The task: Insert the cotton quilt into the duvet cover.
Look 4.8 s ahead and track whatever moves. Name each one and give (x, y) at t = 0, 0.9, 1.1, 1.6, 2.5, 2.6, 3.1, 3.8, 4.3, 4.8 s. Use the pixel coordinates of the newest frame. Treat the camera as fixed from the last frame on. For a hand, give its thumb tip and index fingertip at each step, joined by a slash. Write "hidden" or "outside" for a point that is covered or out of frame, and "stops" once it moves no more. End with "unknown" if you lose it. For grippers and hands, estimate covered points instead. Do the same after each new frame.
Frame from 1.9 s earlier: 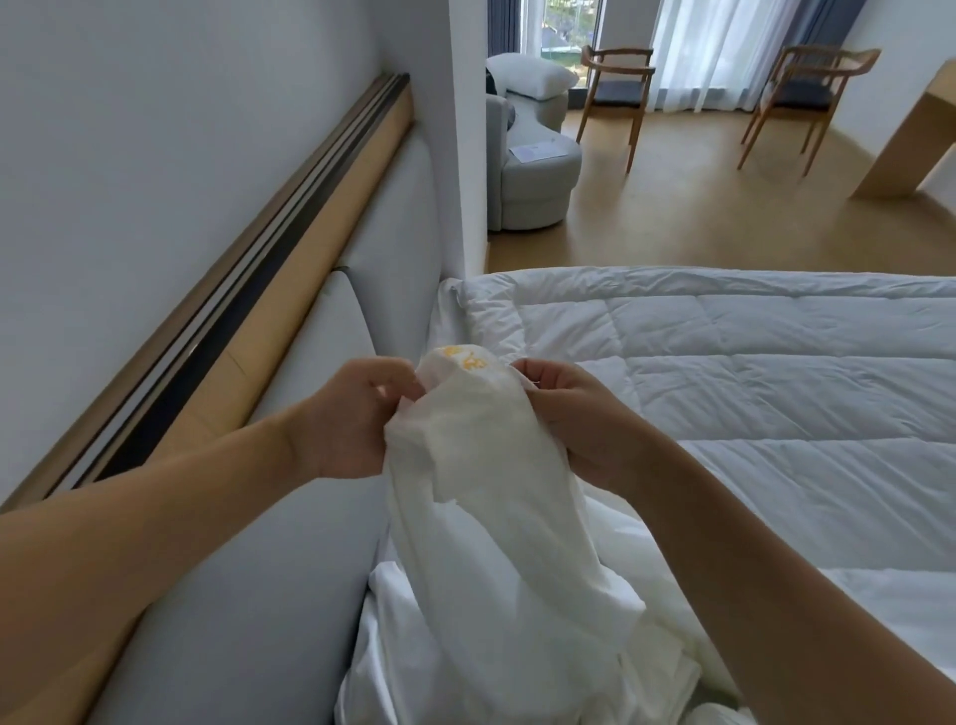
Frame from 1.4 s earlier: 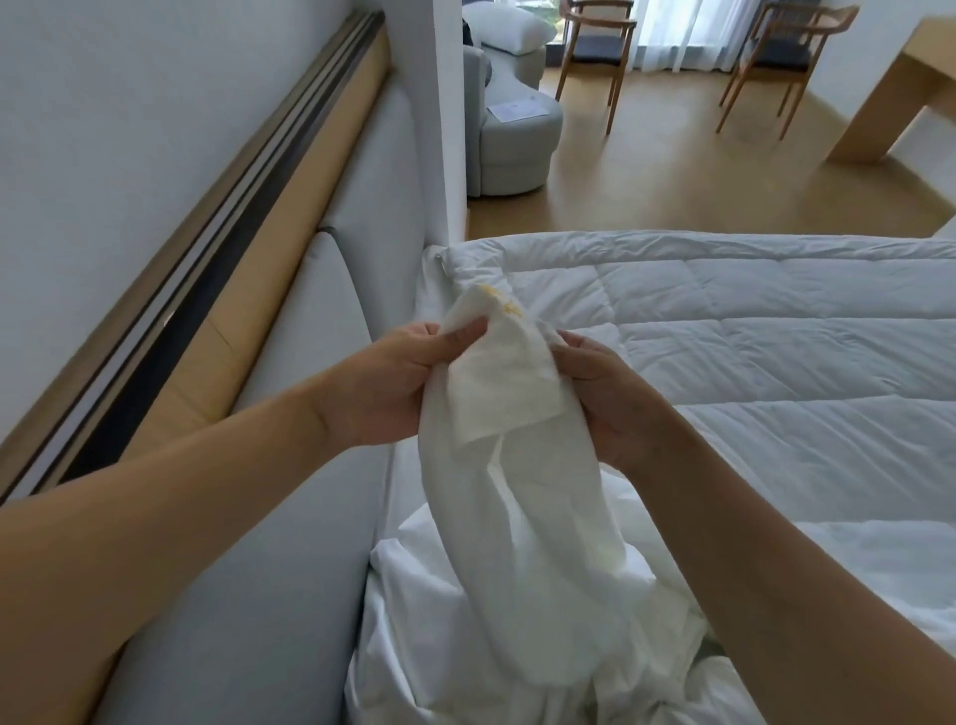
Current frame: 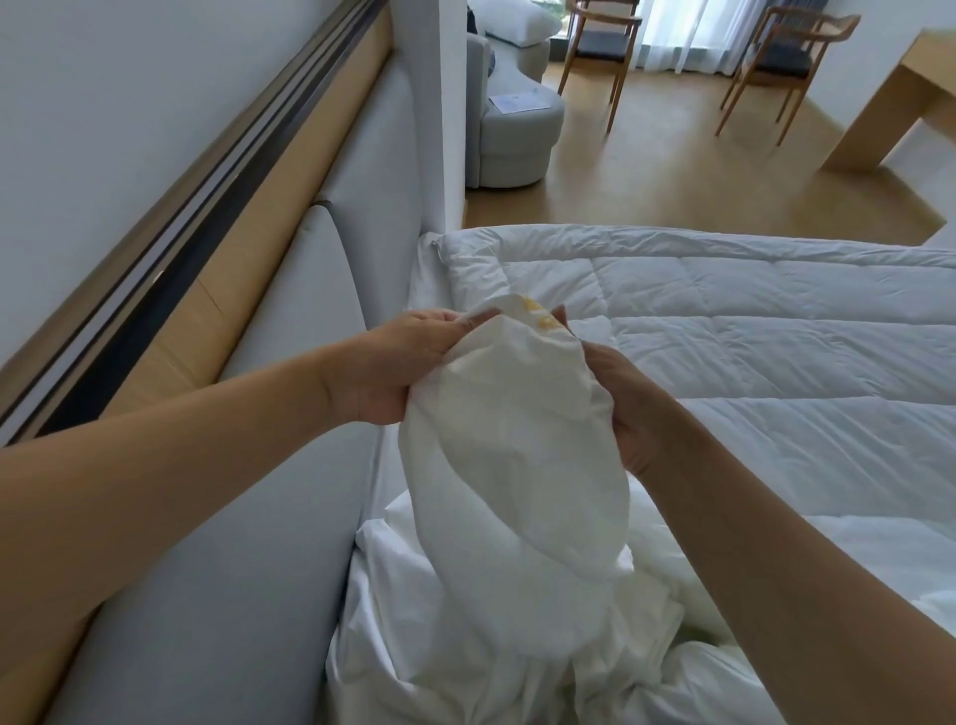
white duvet cover: (511, 546) (508, 550) (508, 546) (500, 554) (510, 569) (509, 566) (502, 573) (504, 563) (508, 560) (502, 554)
left hand: (501, 317)/(516, 357) (495, 424)/(522, 413) (503, 372)/(505, 377) (484, 467)/(540, 433) (547, 396)/(560, 393) (545, 415)/(558, 402) (536, 399)/(540, 379) (516, 414)/(537, 409) (519, 450)/(537, 427) (510, 428)/(546, 415)
right hand: (542, 306)/(494, 347) (533, 316)/(498, 355) (522, 401)/(499, 400) (508, 356)/(489, 366) (540, 374)/(520, 355) (532, 371)/(511, 369) (524, 410)/(502, 384) (519, 383)/(498, 384) (515, 371)/(508, 379) (531, 368)/(514, 379)

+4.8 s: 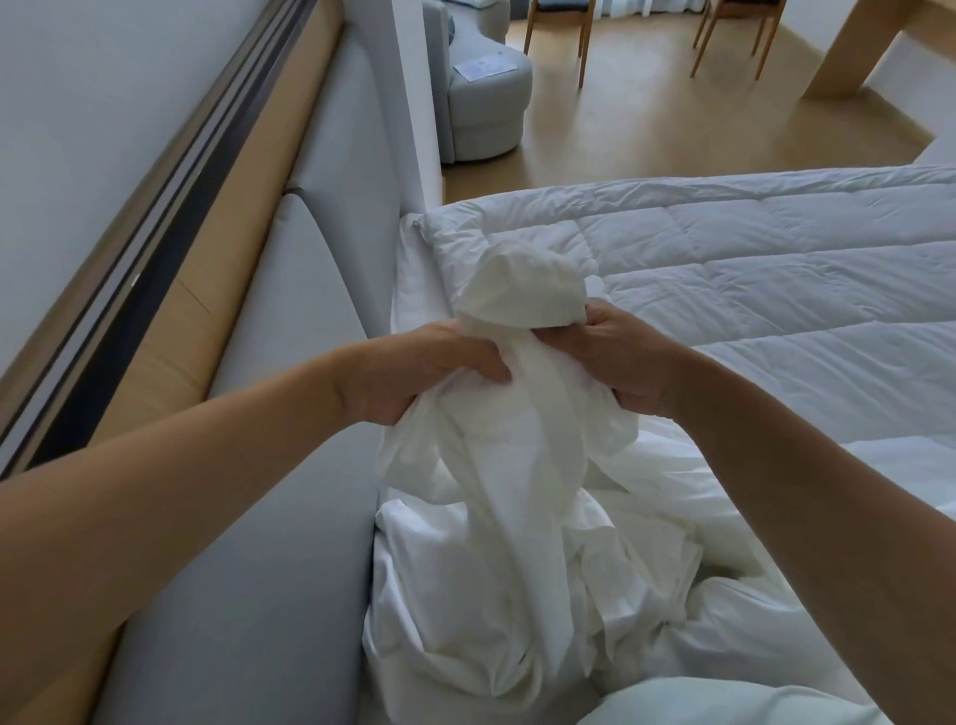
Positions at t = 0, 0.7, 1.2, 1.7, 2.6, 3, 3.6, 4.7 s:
white duvet cover: (515, 508) (510, 519) (507, 509) (505, 503) (514, 499) (507, 508) (497, 489) (508, 490)
left hand: (508, 385)/(544, 369) (509, 466)/(542, 445) (514, 326)/(534, 348) (470, 426)/(528, 410) (491, 375)/(519, 376) (485, 466)/(522, 441) (504, 342)/(532, 349) (506, 426)/(546, 414)
right hand: (524, 325)/(508, 338) (535, 368)/(510, 365) (584, 418)/(520, 398) (571, 382)/(525, 366) (532, 409)/(500, 406) (539, 417)/(508, 383) (565, 431)/(502, 379) (532, 361)/(493, 353)

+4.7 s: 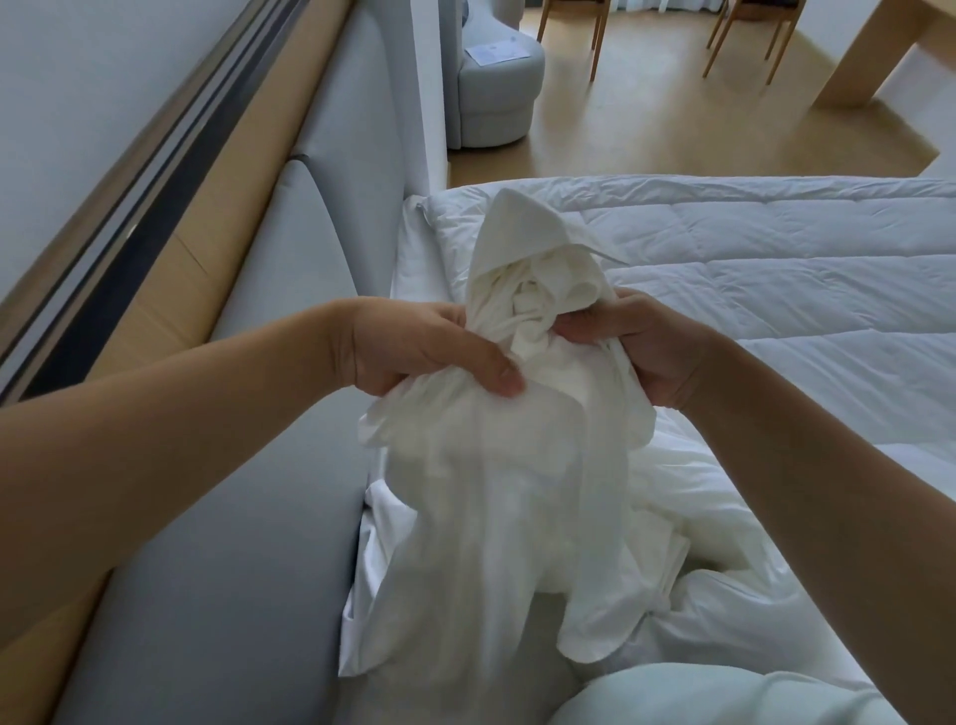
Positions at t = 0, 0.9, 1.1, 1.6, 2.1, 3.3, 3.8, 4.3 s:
white duvet cover: (508, 463) (503, 466) (505, 473) (529, 454) (515, 451) (647, 294) (543, 407) (490, 418)
left hand: (509, 398)/(552, 386) (453, 429)/(496, 413) (469, 402)/(499, 386) (535, 394)/(573, 367) (521, 415)/(560, 378) (675, 179)/(743, 83) (507, 321)/(524, 277) (462, 389)/(499, 356)
right hand: (539, 333)/(498, 328) (512, 355)/(485, 376) (528, 450)/(495, 432) (554, 365)/(520, 346) (546, 342)/(508, 328) outside (535, 278)/(502, 308) (530, 328)/(496, 310)

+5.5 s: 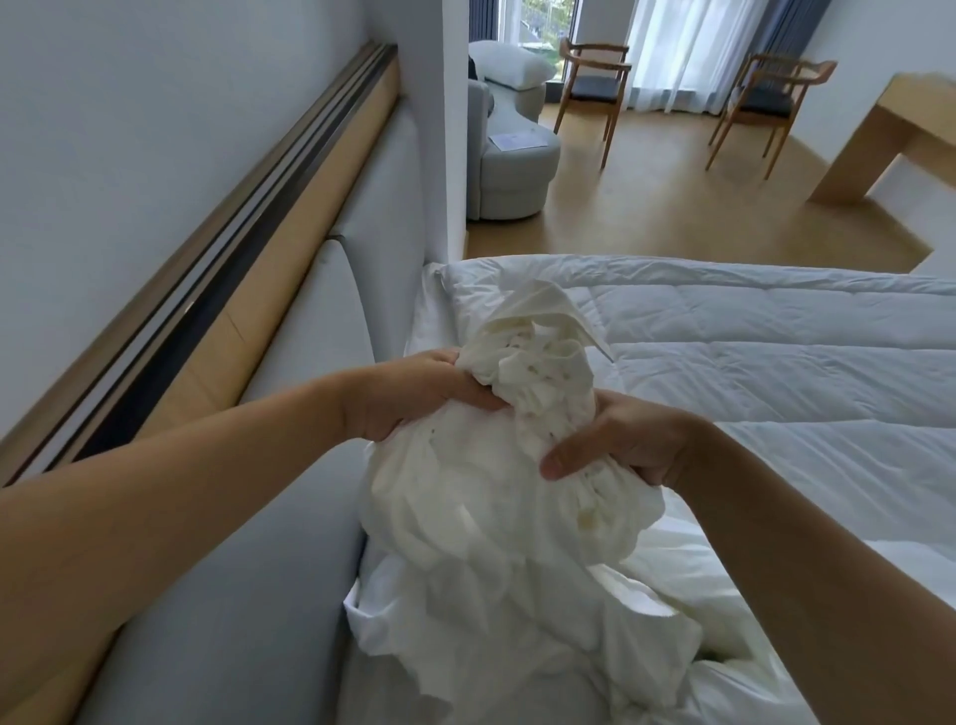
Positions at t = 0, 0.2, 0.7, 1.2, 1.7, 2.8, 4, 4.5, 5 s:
white duvet cover: (511, 516) (510, 519) (507, 519) (500, 505) (507, 512) (501, 530) (506, 528) (497, 513) (493, 505)
left hand: (500, 408)/(527, 399) (497, 471)/(528, 460) (506, 457)/(535, 433) (481, 370)/(513, 359) (478, 478)/(524, 450) (484, 436)/(529, 434) (469, 488)/(521, 478) (447, 387)/(490, 388) (471, 451)/(528, 436)
right hand: (545, 475)/(492, 421) (542, 445)/(509, 417) (535, 400)/(509, 390) (528, 458)/(491, 437) (560, 399)/(512, 374) (550, 513)/(514, 484) (534, 412)/(493, 387) (506, 439)/(467, 436) (529, 396)/(476, 371)

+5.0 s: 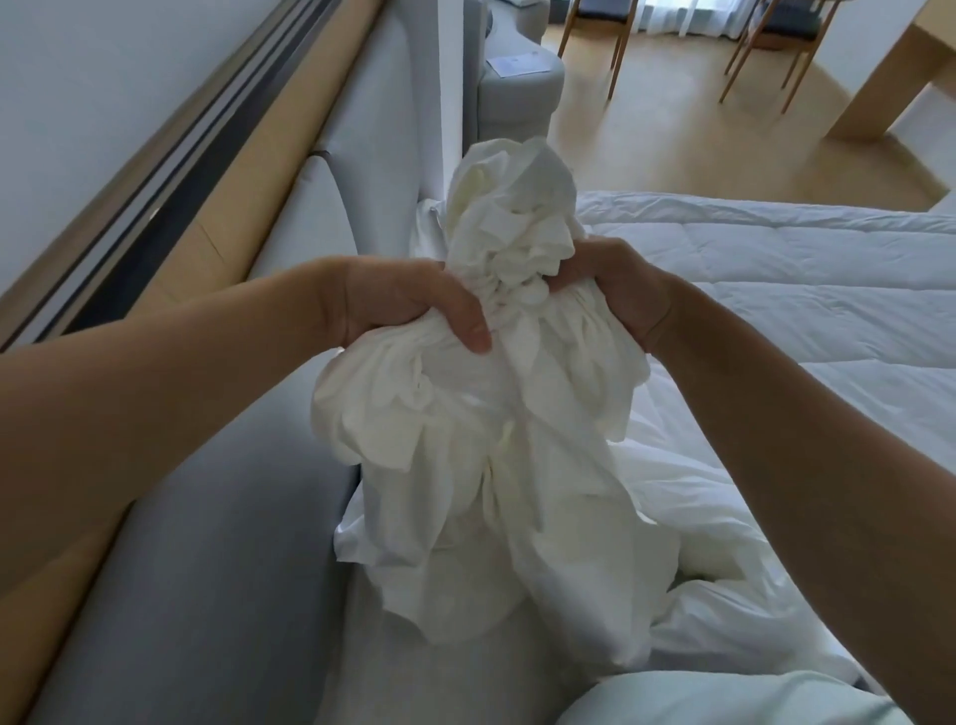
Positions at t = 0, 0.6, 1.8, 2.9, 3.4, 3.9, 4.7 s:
white duvet cover: (496, 419) (489, 422) (488, 424) (496, 423) (509, 440) (502, 412) (483, 416)
left hand: (473, 361)/(535, 346) (447, 281)/(502, 270) (464, 285)/(507, 280) (458, 278)/(498, 263) (473, 319)/(519, 324) (456, 349)/(513, 349) (476, 316)/(530, 317)
right hand: (538, 300)/(478, 280) (518, 332)/(462, 327) (565, 320)/(502, 294) (540, 352)/(480, 327) (563, 396)/(498, 374) (562, 278)/(500, 257) (577, 323)/(497, 279)

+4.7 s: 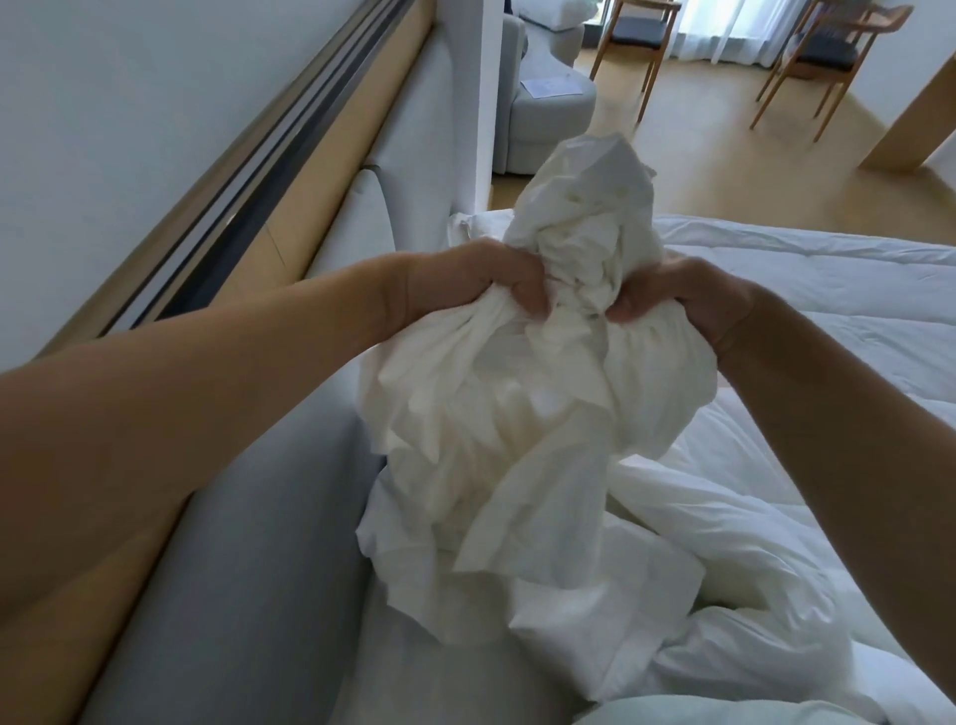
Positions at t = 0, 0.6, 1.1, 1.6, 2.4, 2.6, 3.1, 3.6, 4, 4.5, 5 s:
white duvet cover: (535, 426) (537, 418) (534, 415) (536, 428) (551, 421) (547, 444) (538, 447) (544, 437) (543, 503) (565, 551) (573, 517)
left hand: (535, 330)/(580, 333) (529, 293)/(549, 273) (529, 342)/(576, 347) (518, 313)/(561, 315) (504, 364)/(568, 361) (524, 349)/(573, 341) (512, 328)/(545, 320) (537, 345)/(556, 316) (462, 456)/(522, 440) (540, 462)/(504, 404) (419, 258)/(395, 278)
right hand: (638, 341)/(556, 295) (609, 332)/(542, 313) (629, 310)/(556, 276) (608, 338)/(529, 328) (624, 315)/(551, 295) (599, 349)/(529, 340) (598, 366)/(527, 337) (581, 364)/(546, 325) (597, 471)/(598, 465) (614, 608)/(625, 628) (656, 634)/(642, 616)

